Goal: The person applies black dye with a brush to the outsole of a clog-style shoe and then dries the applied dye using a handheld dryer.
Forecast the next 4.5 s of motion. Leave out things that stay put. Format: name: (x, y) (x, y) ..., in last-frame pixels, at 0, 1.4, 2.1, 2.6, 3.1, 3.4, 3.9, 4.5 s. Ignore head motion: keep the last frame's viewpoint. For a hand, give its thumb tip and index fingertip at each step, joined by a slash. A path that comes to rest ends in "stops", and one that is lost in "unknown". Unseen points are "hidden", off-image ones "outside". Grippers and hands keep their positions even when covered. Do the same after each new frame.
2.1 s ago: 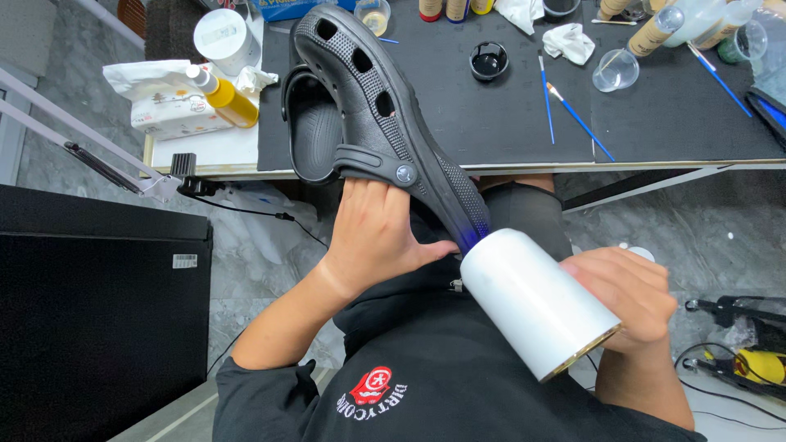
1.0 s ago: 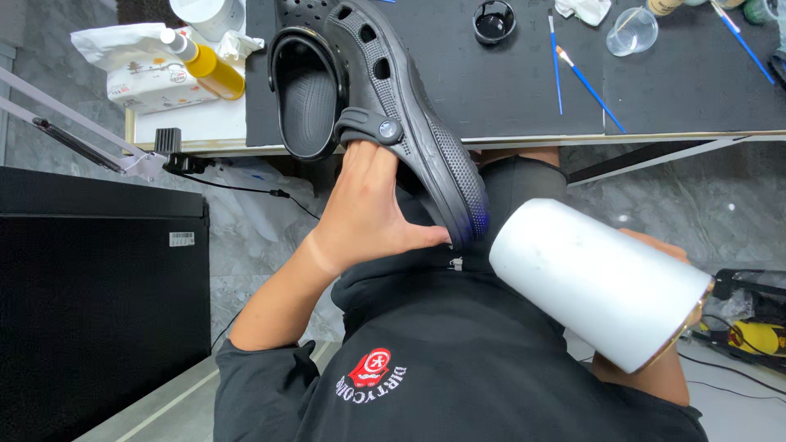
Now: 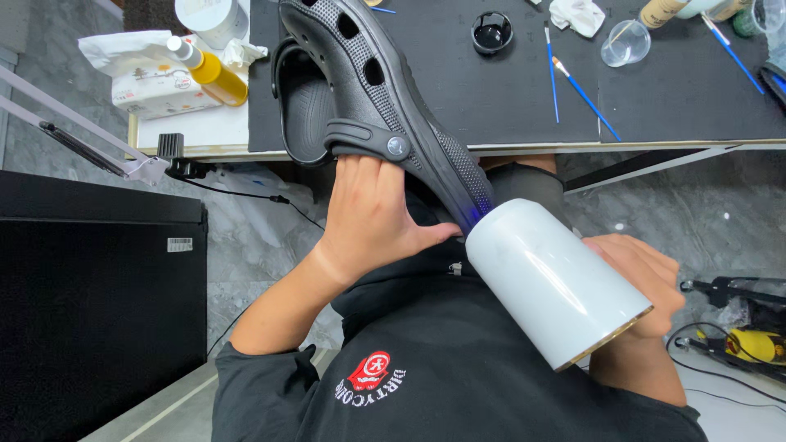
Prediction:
black clog shoe: (393, 110) (391, 108) (393, 110) (395, 107) (406, 117) (411, 120) (407, 115) (408, 114)
white hair dryer with gold rim: (556, 282) (556, 286) (556, 282) (551, 308) (555, 315) (557, 309) (557, 300) (544, 305)
right hand: (566, 257)/(584, 236) (565, 262)/(583, 239) (562, 258)/(581, 235) (560, 277)/(577, 261) (562, 288)/(578, 266) (568, 277)/(580, 254) (574, 270)/(589, 249) (565, 277)/(576, 255)

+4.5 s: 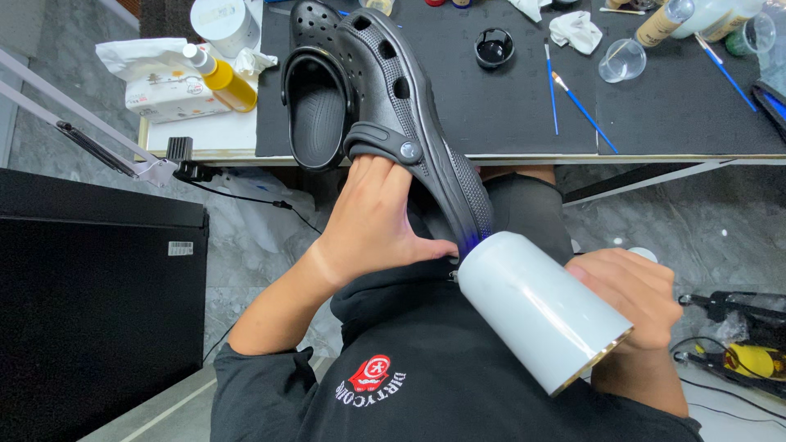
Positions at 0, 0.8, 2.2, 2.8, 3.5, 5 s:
black clog shoe: (414, 126) (395, 114) (408, 222) (427, 225) (416, 212) (416, 223)
white hair dryer with gold rim: (544, 312) (612, 259) (634, 178) (597, 208) (559, 230) (565, 270)
left hand: (450, 249)/(417, 155) (438, 223)/(402, 145) (321, 225)/(400, 201) (332, 223)/(412, 202) (336, 226)/(396, 191) (340, 262)/(377, 226)
right hand: (564, 284)/(576, 263) (631, 281)/(636, 252) (626, 271)/(628, 214) (615, 287)/(596, 240) (599, 285)/(574, 261) (602, 293)/(590, 255)

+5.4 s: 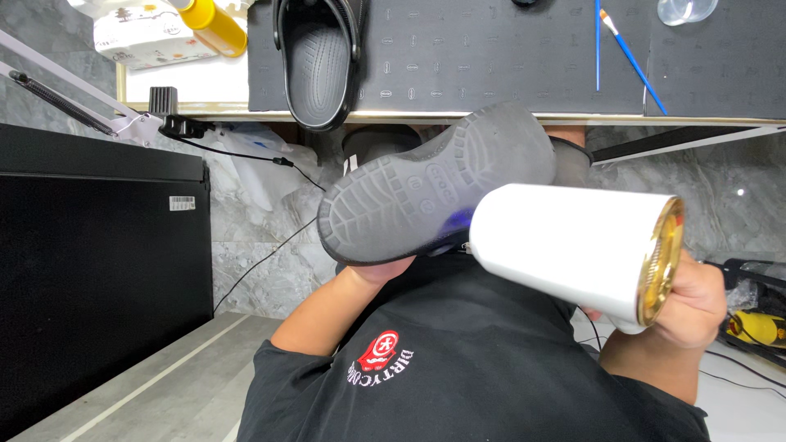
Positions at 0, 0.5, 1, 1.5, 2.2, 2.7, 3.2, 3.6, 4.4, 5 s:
black clog shoe: (436, 184) (436, 189) (452, 193) (442, 202) (438, 195) (438, 177) (443, 154) (448, 148) (453, 150) (450, 112)
white hair dryer with gold rim: (577, 250) (583, 263) (603, 270) (608, 302) (610, 141) (561, 219) (601, 157) (618, 145) (631, 59) (560, 213)
left hand: (363, 211)/(399, 184) (389, 209)/(428, 176) (416, 233)/(444, 186) (452, 252)/(447, 201) (421, 283)/(441, 247) (424, 243)/(441, 210) (432, 236)/(447, 206) (432, 236)/(453, 185) (433, 233)/(452, 180) (443, 194)/(465, 130)
right hand: (631, 289)/(623, 249) (647, 283)/(631, 247) (666, 294)/(657, 270) (683, 313)/(675, 295) (647, 255)/(629, 222) (620, 261)/(615, 238) (639, 233)/(640, 213) (635, 214)/(634, 188) (667, 163)/(651, 116) (618, 254)/(614, 230)

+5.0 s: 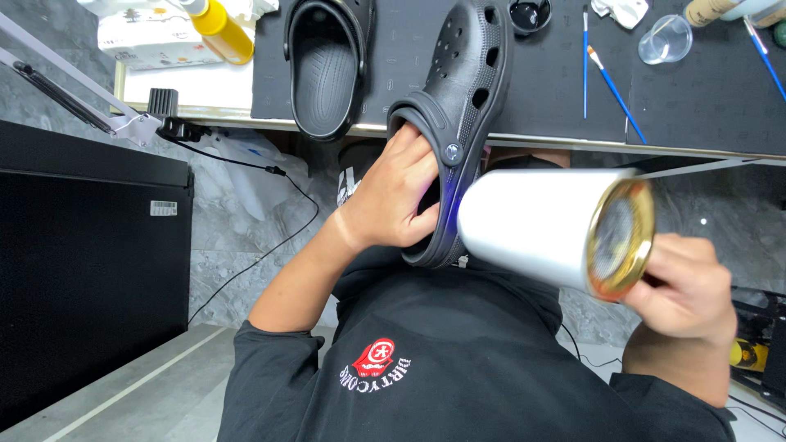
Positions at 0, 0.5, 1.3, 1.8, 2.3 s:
black clog shoe: (457, 129) (466, 94) (472, 49) (473, 43) (468, 32)
white hair dryer with gold rim: (555, 230) (572, 250) (551, 278) (547, 202) (542, 188)
left hand: (447, 207)/(470, 147) (468, 161)/(472, 93) (460, 94)/(464, 23) (391, 70)/(455, 38) (387, 61)/(453, 30)
right hand: (610, 270)/(606, 248) (628, 277)/(630, 266) (577, 297)/(588, 274) (551, 211)/(564, 193) (547, 198)/(565, 159)

